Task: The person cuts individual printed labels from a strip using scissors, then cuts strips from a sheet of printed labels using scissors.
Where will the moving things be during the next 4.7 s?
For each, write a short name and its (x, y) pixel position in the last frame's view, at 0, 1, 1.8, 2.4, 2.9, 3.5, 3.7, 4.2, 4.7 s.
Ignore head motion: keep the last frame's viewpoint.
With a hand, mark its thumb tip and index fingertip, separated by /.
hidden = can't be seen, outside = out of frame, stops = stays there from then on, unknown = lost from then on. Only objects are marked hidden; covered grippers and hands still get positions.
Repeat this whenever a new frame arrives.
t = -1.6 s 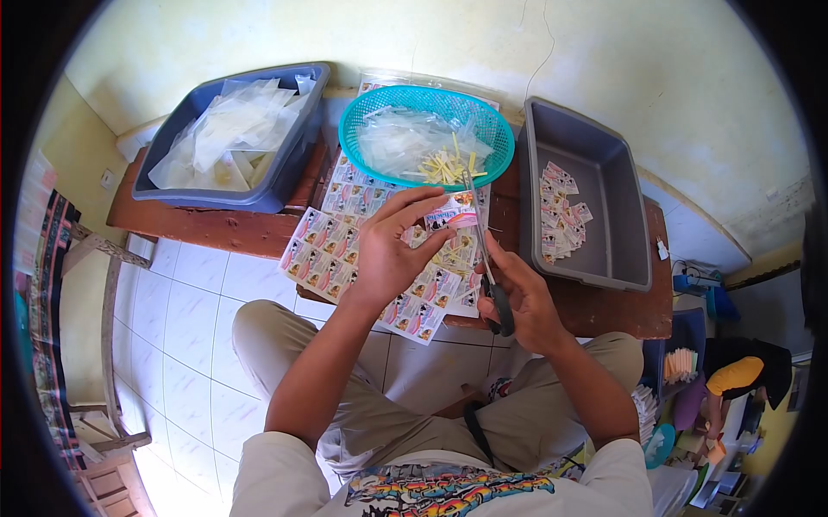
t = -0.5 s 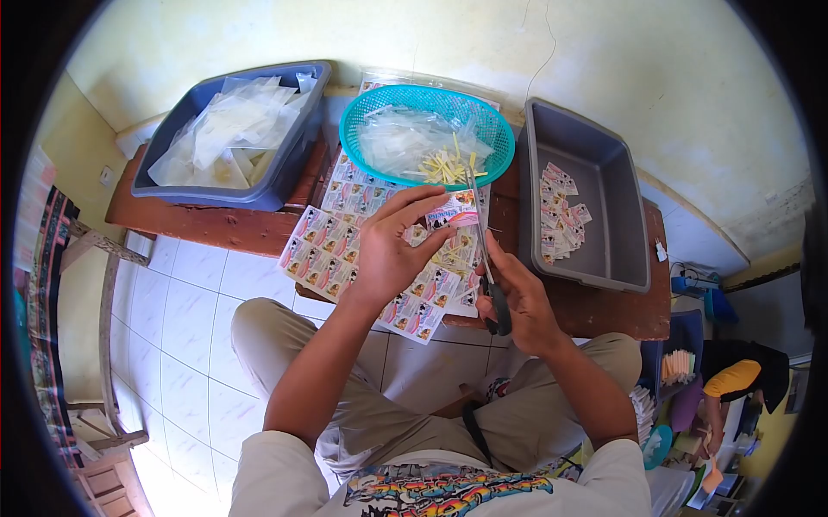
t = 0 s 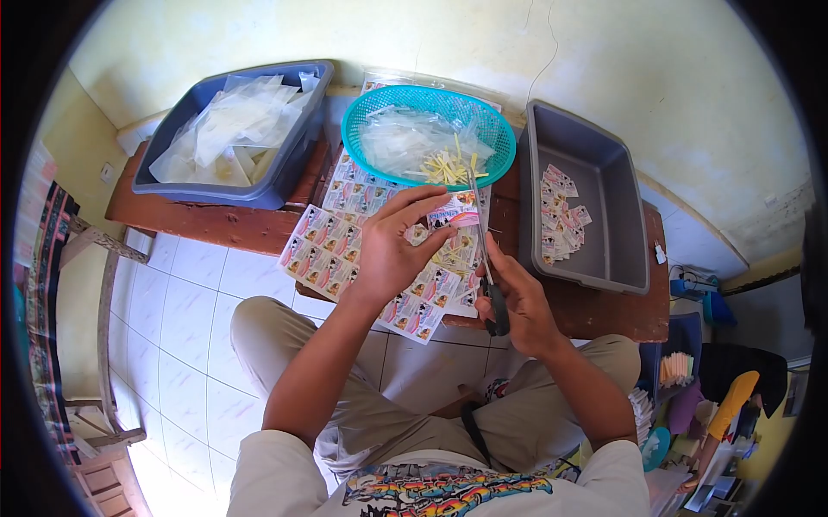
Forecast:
small printed label: (453, 211) (451, 210) (452, 213) (452, 220) (458, 234) (465, 242) (468, 224) (463, 228) (466, 221)
left hand: (450, 233)/(447, 198) (449, 230)/(445, 197) (446, 232)/(446, 199) (448, 239)/(448, 197) (452, 251)/(458, 207) (456, 263)/(472, 211) (457, 258)/(462, 200) (451, 255)/(465, 205) (446, 235)/(450, 207)
right hand: (473, 305)/(486, 235) (471, 306)/(484, 237) (470, 311)/(472, 257) (478, 303)/(468, 260) (480, 288)/(476, 250) (482, 244)/(479, 232) (484, 237)/(483, 223) stops

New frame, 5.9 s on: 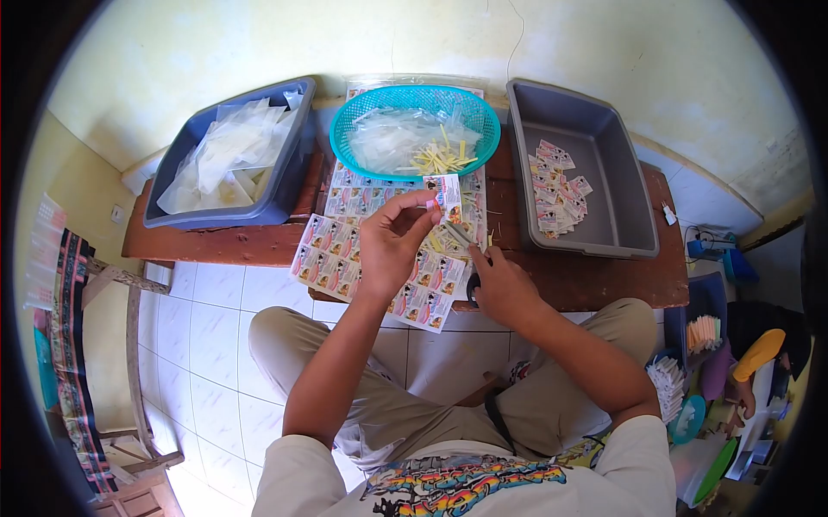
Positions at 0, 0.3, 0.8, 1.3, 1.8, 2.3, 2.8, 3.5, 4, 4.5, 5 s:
small printed label: (444, 198) (433, 196) (417, 182) (423, 180) (426, 183) stops
left hand: (436, 216)/(434, 195) (426, 214)/(423, 193) (415, 201)/(404, 181) (422, 202)/(411, 180) (427, 205)/(417, 184) stops
right hand: (481, 290)/(475, 248) (480, 287)/(478, 242) (466, 293)/(472, 225) (465, 295)/(464, 221) (463, 293)/(464, 218) stops

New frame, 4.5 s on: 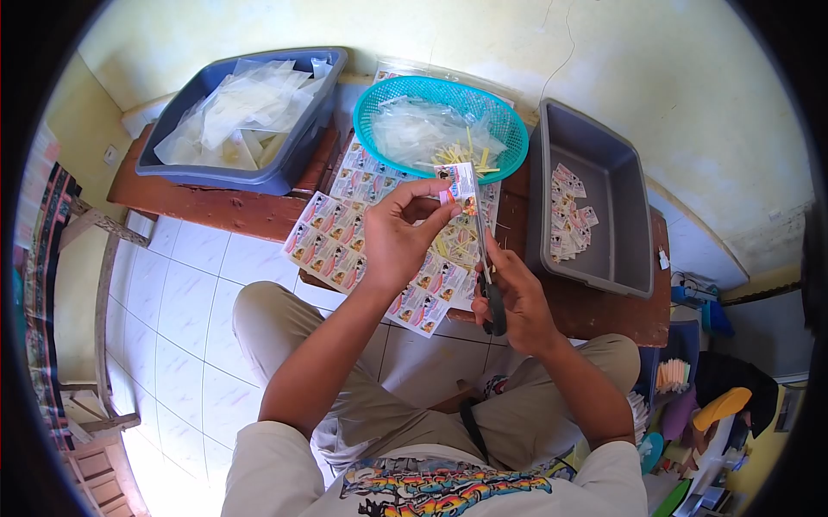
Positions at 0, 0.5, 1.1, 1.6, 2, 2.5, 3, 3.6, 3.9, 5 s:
small printed label: (457, 189) (456, 190) (460, 194) (460, 195) (462, 195) (462, 195) (459, 196) (462, 200) (462, 205) (562, 241)
left hand: (453, 210)/(446, 185) (454, 211)/(446, 188) (457, 216)/(451, 189) (456, 215)/(450, 189) (458, 216)/(451, 190) (457, 215)/(451, 190) (455, 215)/(450, 191) (450, 215)/(450, 192) (448, 216)/(452, 194) (541, 233)/(553, 225)
right hand: (471, 305)/(485, 231) (470, 306)/(483, 235) (471, 306)/(485, 234) (468, 305)/(485, 234) (471, 302)/(485, 234) (469, 303)/(484, 233) (474, 293)/(490, 227) (475, 298)/(472, 250) (482, 289)/(473, 249) (583, 263)/(582, 237)

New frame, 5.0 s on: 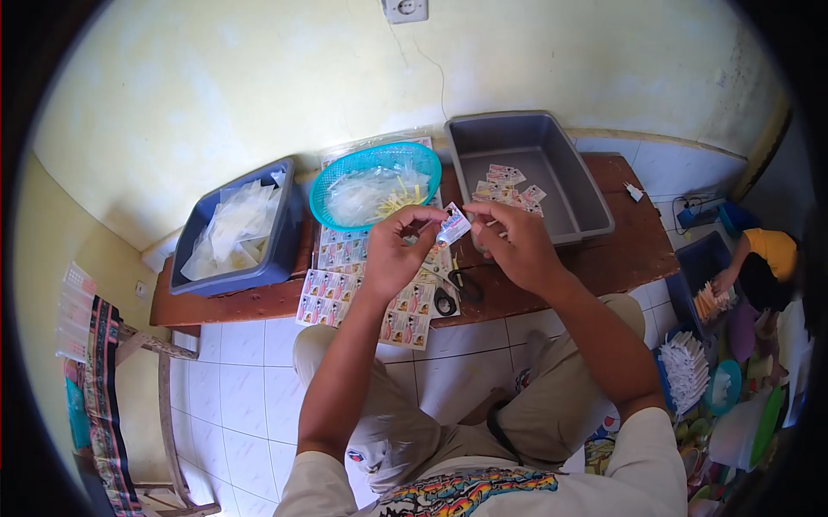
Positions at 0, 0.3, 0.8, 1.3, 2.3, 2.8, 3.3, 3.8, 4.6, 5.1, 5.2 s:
small printed label: (453, 224) (476, 217) (489, 194) hidden hidden hidden hidden hidden hidden hidden hidden
left hand: (434, 227)/(441, 216) (460, 211)/(471, 203) (477, 187)/(481, 183) (479, 190)/(478, 164) (492, 207)/(491, 186) (495, 211)/(495, 191) (495, 207)/(492, 191) (446, 191)/(445, 178) (383, 259)/(379, 246) (380, 298)/(365, 281) (381, 301)/(363, 284)
right hand: (475, 230)/(470, 213) (483, 200)/(477, 195) (503, 183)/(493, 182) (502, 179)/(500, 166) (516, 196)/(512, 181) (521, 201)/(517, 183) (520, 200)/(519, 183) (469, 185)/(464, 167) (408, 266)/(398, 245) (405, 294)/(397, 278) (404, 298)/(395, 283)

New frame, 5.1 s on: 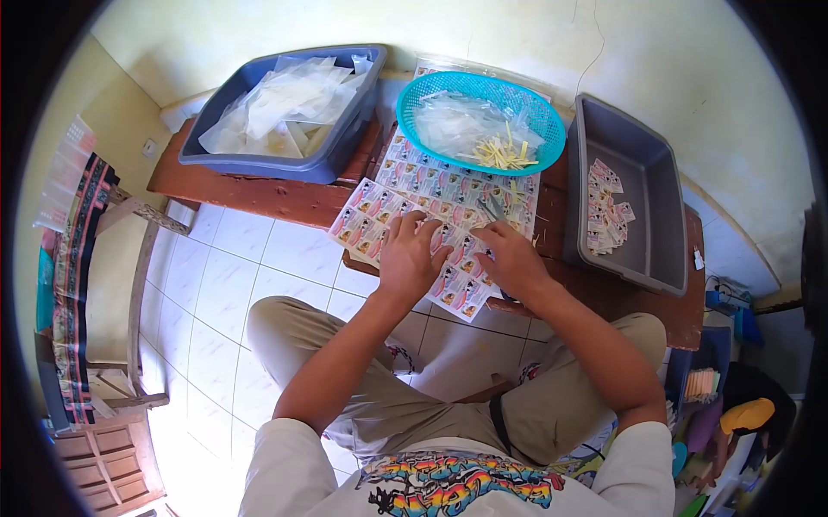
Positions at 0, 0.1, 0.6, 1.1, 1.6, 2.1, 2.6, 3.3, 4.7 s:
black-handled scissors: (505, 233) (505, 233) (505, 233) (505, 233) (513, 245) (513, 245) (497, 272) (508, 320) (486, 293)
two-column sheet of printed labels: (415, 249) (415, 249) (410, 239) (405, 228) (416, 217) (418, 216) (416, 215) (419, 213) (423, 212)
left hand: (446, 252)/(437, 226) (443, 254)/(431, 227) (426, 250)/(423, 222) (418, 241)/(408, 218) (425, 243)/(414, 216) (429, 241)/(416, 213) (446, 296)/(435, 235) (440, 290)/(433, 235) (451, 274)/(437, 236)
right hand: (477, 259)/(473, 237) (471, 262)/(468, 241) (452, 272)/(449, 246) (437, 275)/(434, 244) (506, 284)/(507, 251) (515, 283)/(517, 244) (504, 313)/(500, 265) (505, 354)/(503, 307) (488, 330)/(481, 285)

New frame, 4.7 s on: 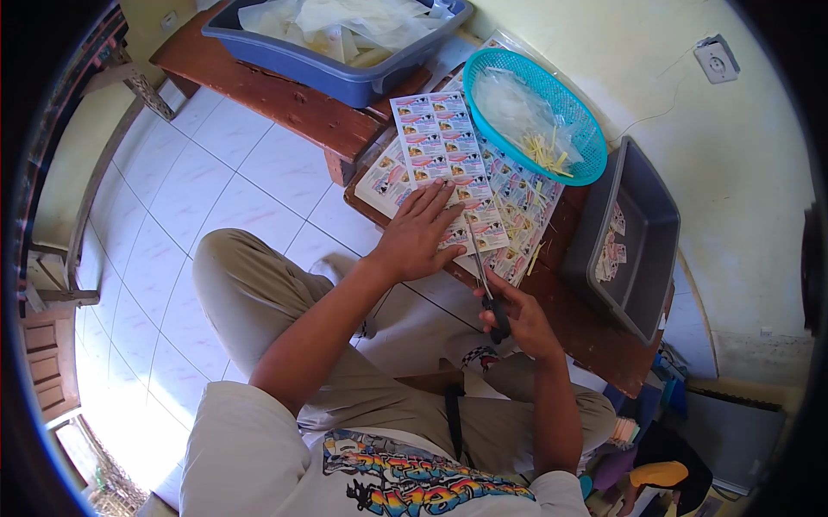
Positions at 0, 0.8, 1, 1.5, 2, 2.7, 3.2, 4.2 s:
left hand: (462, 247)/(461, 204) (463, 248)/(461, 203) (462, 246)/(459, 199) (442, 211)/(439, 177) (437, 197)/(428, 162) stops

